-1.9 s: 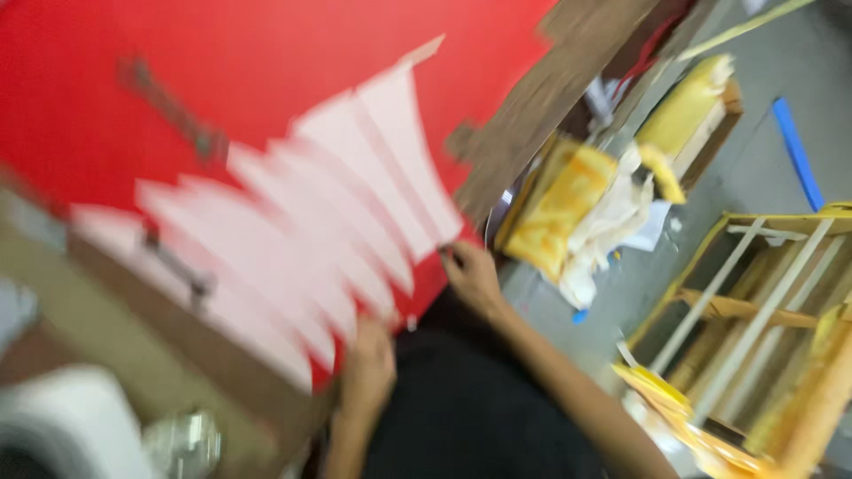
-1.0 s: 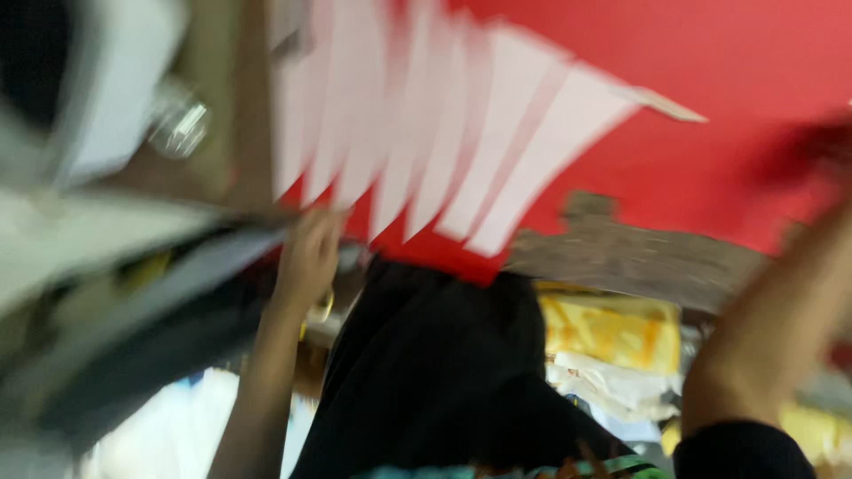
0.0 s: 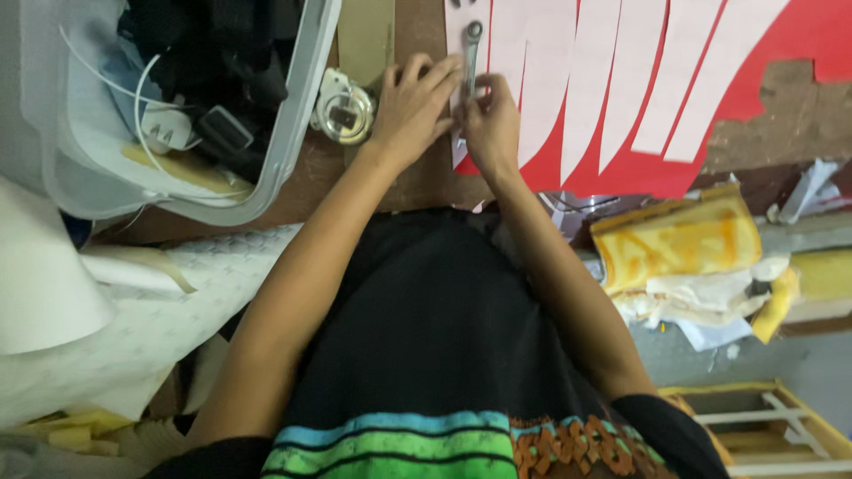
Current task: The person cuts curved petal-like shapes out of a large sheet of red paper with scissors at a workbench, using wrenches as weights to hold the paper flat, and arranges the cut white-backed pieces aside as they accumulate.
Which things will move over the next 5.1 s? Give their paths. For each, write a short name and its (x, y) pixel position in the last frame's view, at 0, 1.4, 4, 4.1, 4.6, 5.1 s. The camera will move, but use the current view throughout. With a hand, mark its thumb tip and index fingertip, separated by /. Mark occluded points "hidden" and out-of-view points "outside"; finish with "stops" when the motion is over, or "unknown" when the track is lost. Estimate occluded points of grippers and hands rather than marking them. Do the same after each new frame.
silver combination wrench: (471, 69) (468, 86) (438, 119) stops
left hand: (454, 123)/(464, 68) (438, 116)/(452, 79) (822, 253)/(812, 246) (783, 284)/(769, 280) (781, 376)/(798, 363) (351, 181)/(353, 172)
right hand: (468, 92)/(471, 75) (464, 157)/(475, 145) outside outside outside (607, 278)/(590, 258)

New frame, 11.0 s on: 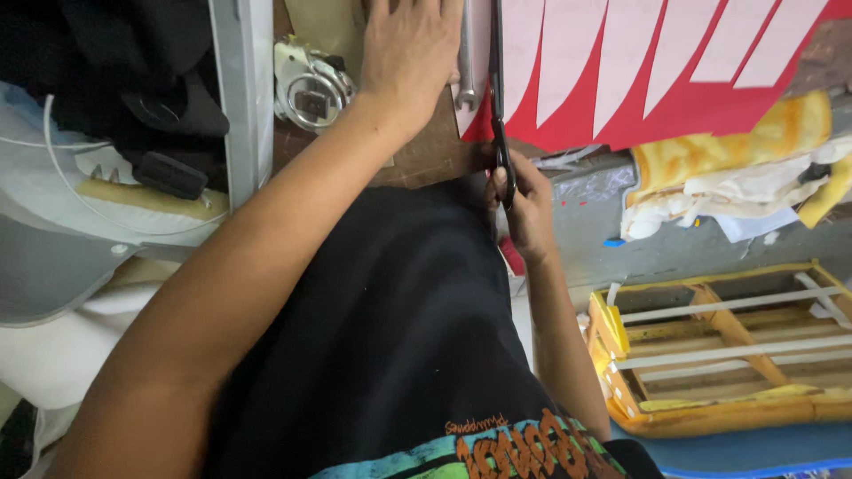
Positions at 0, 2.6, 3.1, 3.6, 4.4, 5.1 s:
black scissors: (499, 113) outside outside outside outside outside
left hand: (449, 70)/outside outside outside outside outside outside
right hand: (496, 172)/(487, 154) (531, 31)/(513, 31) outside outside outside outside

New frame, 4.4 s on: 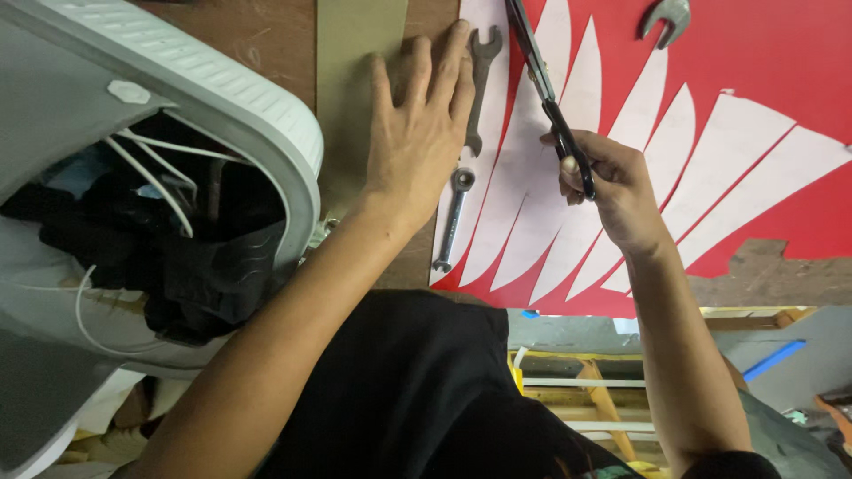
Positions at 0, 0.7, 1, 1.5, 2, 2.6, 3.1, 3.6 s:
black scissors: (547, 96) (561, 62) (627, 76) (575, 229) (545, 306) (532, 325) (650, 300) outside
silver combination wrench: (451, 221) (451, 221) (451, 221) (451, 221) (451, 221) (451, 221) (449, 217) (383, 167)
dark double open-end wrench: (479, 90) (479, 90) (479, 90) (479, 90) (469, 113) (522, 171) stops
left hand: (439, 119)/(460, 51) (435, 124)/(458, 51) (439, 144)/(454, 53) (465, 97)/(457, 79) (510, 56)/(492, 29) (494, 160)/(484, 142) (463, 187)/(442, 146) (394, 172)/(372, 150)
right hand: (560, 159)/(543, 144) (579, 126)/(564, 112) (638, 147)/(605, 129) (581, 284)/(554, 264) (532, 342)/(517, 338) (518, 364)/(505, 343) (625, 329)/(614, 328) (818, 231)/(831, 230)

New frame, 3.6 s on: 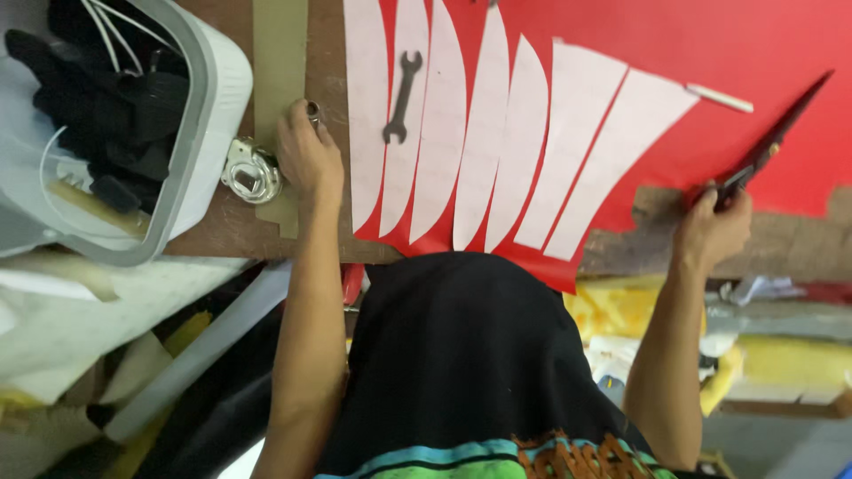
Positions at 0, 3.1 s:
silver combination wrench: (317, 124) (320, 155)
short white petal-shaped paper piece: (519, 144) (514, 195)
left hand: (326, 129)/(307, 107) (437, 181)/(448, 132)
right hand: (710, 185)/(724, 185) (479, 213)/(513, 187)

